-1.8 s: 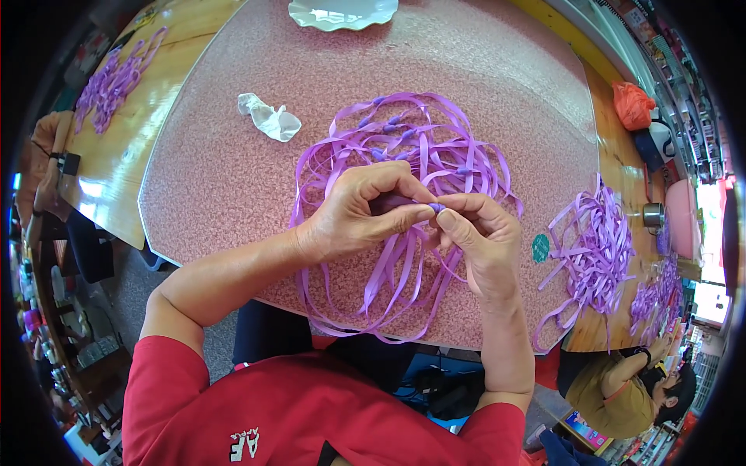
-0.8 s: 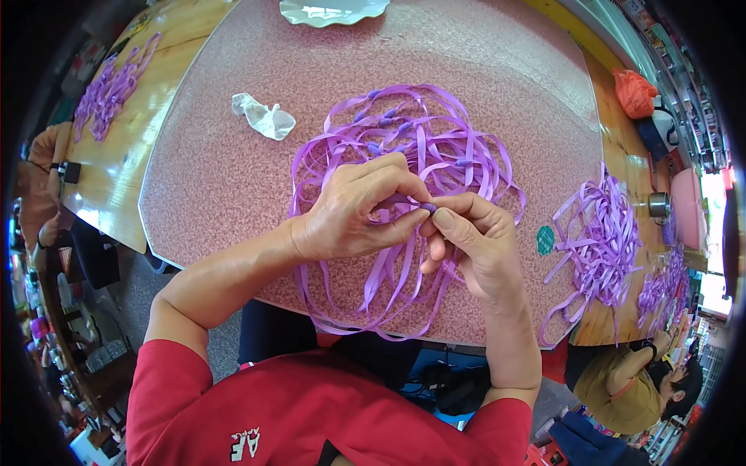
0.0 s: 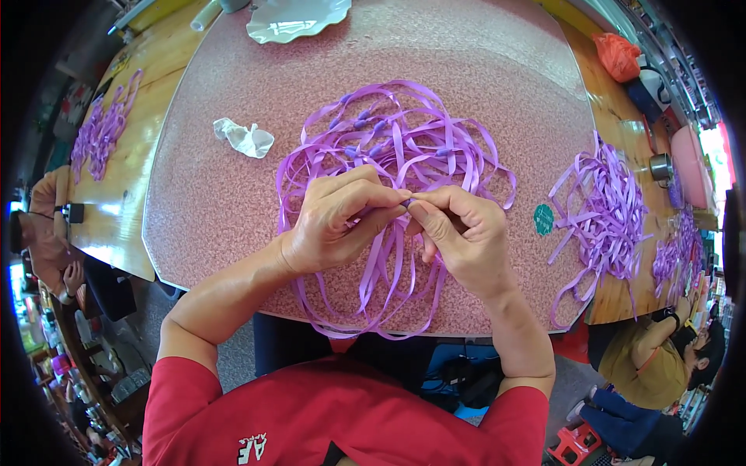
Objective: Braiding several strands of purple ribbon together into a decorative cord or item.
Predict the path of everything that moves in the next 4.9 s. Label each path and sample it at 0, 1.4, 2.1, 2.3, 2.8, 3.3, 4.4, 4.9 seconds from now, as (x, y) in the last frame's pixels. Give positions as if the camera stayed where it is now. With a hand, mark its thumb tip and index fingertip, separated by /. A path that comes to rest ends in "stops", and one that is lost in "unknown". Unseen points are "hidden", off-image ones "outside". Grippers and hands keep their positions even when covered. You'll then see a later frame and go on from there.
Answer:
right hand: (418, 206)/(409, 206) (429, 199)/(411, 196) (425, 206)/(416, 200) (425, 211)/(417, 206) (424, 205)/(410, 202) (427, 204)/(416, 200) (432, 197)/(421, 207) (427, 203)/(420, 215)

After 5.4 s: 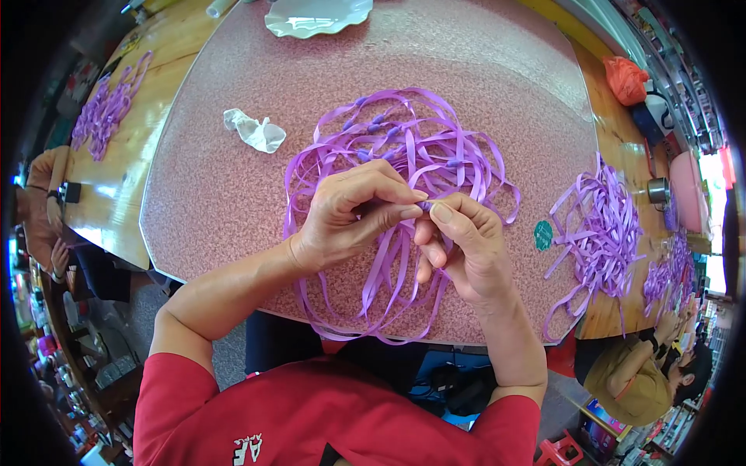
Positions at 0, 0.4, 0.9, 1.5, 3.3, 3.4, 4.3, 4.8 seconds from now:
left hand: (411, 215)/(412, 201) (406, 216)/(413, 205) (404, 218)/(409, 208) (406, 214)/(408, 198) (413, 206)/(425, 204) (413, 207)/(426, 205) (418, 211)/(420, 217) (417, 211)/(418, 212)
right hand: (446, 206)/(431, 217) (441, 207)/(428, 220) (430, 215)/(419, 223) (427, 211)/(411, 213) (437, 215)/(439, 198) (437, 215)/(439, 198) (432, 226)/(437, 212) (430, 221)/(437, 210)

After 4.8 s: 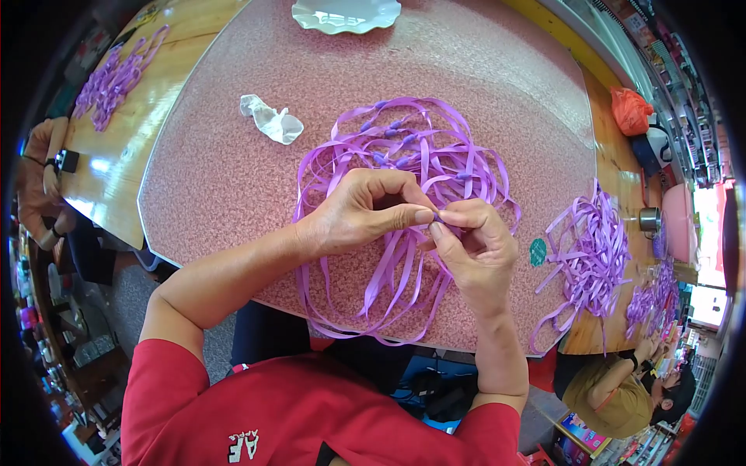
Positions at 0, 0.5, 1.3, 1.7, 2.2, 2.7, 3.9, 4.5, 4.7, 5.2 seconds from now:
left hand: (427, 218)/(428, 219) (422, 214)/(426, 210) (420, 215)/(428, 209) (422, 221)/(428, 209) (420, 231)/(427, 220) (422, 217)/(423, 198) (429, 215)/(426, 225) (428, 213)/(424, 228) (429, 208)/(425, 228) (426, 192)/(429, 225)
right hand: (436, 228)/(445, 219) (439, 228)/(443, 215) (437, 228)/(442, 212) (443, 224)/(439, 213) (451, 219)/(435, 223) (442, 219)/(436, 209) (439, 229)/(439, 214) (430, 224)/(439, 214) (430, 217)/(442, 208) (437, 223)/(440, 201)

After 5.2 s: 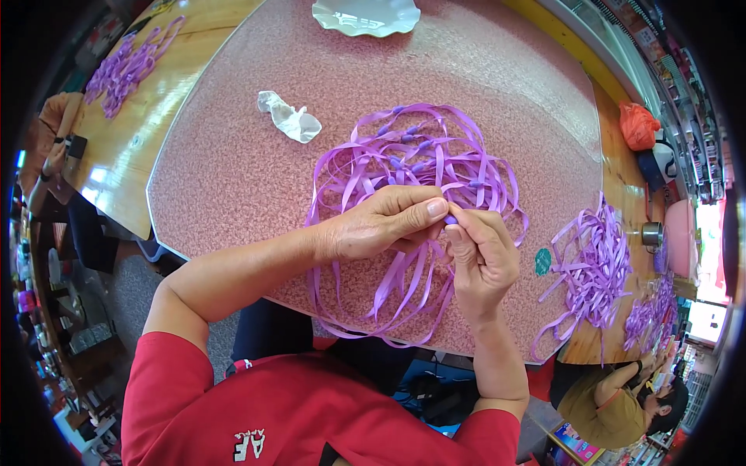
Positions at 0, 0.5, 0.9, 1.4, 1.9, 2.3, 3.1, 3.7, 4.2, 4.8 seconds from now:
left hand: (442, 198)/(443, 230) (439, 195)/(436, 237) (441, 207)/(440, 239) (442, 218)/(439, 229) (442, 222)/(433, 236) (440, 213)/(439, 220) (437, 216)/(435, 214) (438, 217)/(436, 216) (440, 226)/(435, 233) (432, 218)/(437, 222)
right hand: (451, 229)/(455, 207) (451, 231)/(454, 217) (452, 231)/(456, 217) (442, 231)/(454, 222) (440, 234)/(451, 225) (441, 225)/(449, 219) (449, 225)/(459, 213) (449, 226)/(455, 216) (444, 233)/(450, 221) (448, 228)/(449, 213)

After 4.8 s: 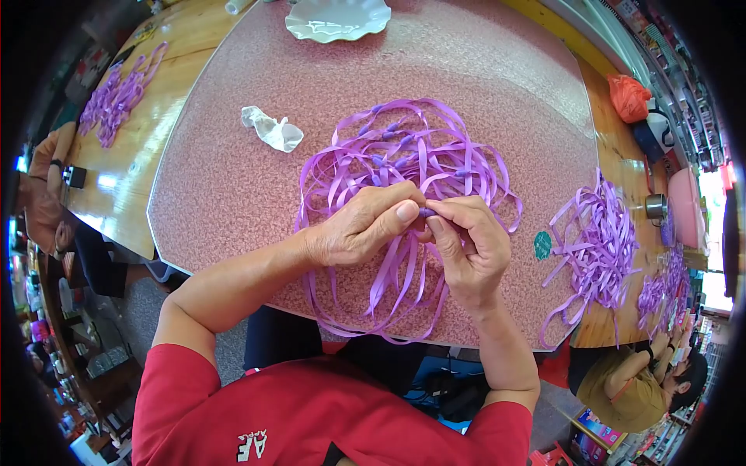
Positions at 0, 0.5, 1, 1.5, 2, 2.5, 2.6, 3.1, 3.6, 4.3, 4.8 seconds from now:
purple ribbon with small purple clasp: (427, 212) (428, 212) (429, 213) (427, 216) (424, 229) (423, 210) (424, 210) (424, 212) (435, 222) (441, 208) (440, 208)
left hand: (415, 211)/(424, 215) (417, 204)/(425, 215) (417, 203)/(424, 220) (419, 204)/(422, 224) (419, 214)/(420, 238) (416, 187)/(425, 218) (414, 186)/(422, 218) (420, 190)/(419, 221) (427, 206)/(427, 233) (428, 204)/(432, 207) (427, 205)/(431, 209)
right hand: (434, 220)/(433, 204) (434, 220)/(437, 205) (435, 220)/(439, 206) (428, 223)/(435, 211) (423, 233)/(431, 224) (425, 218)/(434, 206) (427, 218)/(434, 206) (424, 219)/(431, 207) (429, 224)/(437, 213) (443, 213)/(450, 202) (442, 215)/(450, 202)

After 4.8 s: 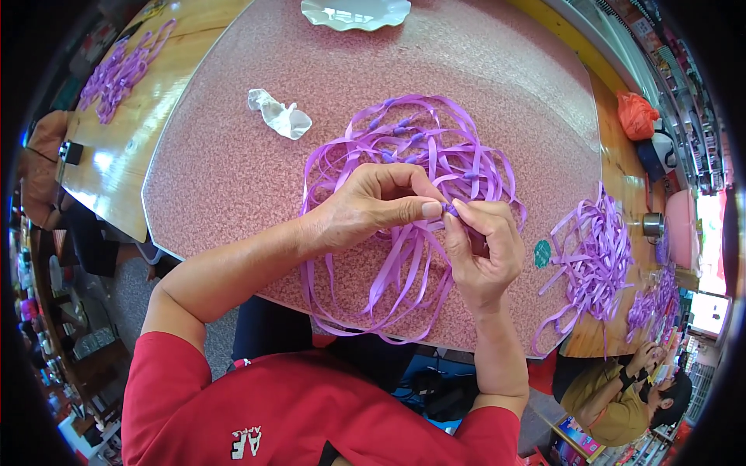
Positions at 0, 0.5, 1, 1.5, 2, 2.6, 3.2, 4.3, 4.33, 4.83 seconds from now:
purple ribbon with small purple clasp: (450, 210) (446, 211) (447, 210) (440, 210) (445, 213) (444, 216) (447, 218) (430, 227) stops
left hand: (438, 206)/(440, 210) (435, 207)/(437, 208) (436, 208)/(435, 208) (433, 214)/(435, 203) (437, 207)/(435, 214) (436, 208)/(431, 217) (436, 203)/(432, 221) (437, 209)/(427, 219) (437, 210)/(427, 217) (436, 209)/(423, 209)
right hand: (450, 217)/(461, 205) (446, 217)/(453, 206) (445, 217)/(449, 204) (442, 222)/(448, 205) (451, 217)/(454, 206) (443, 221)/(451, 210) (443, 219)/(452, 210) (436, 221)/(443, 214) (437, 220)/(443, 213) (434, 212)/(440, 212)

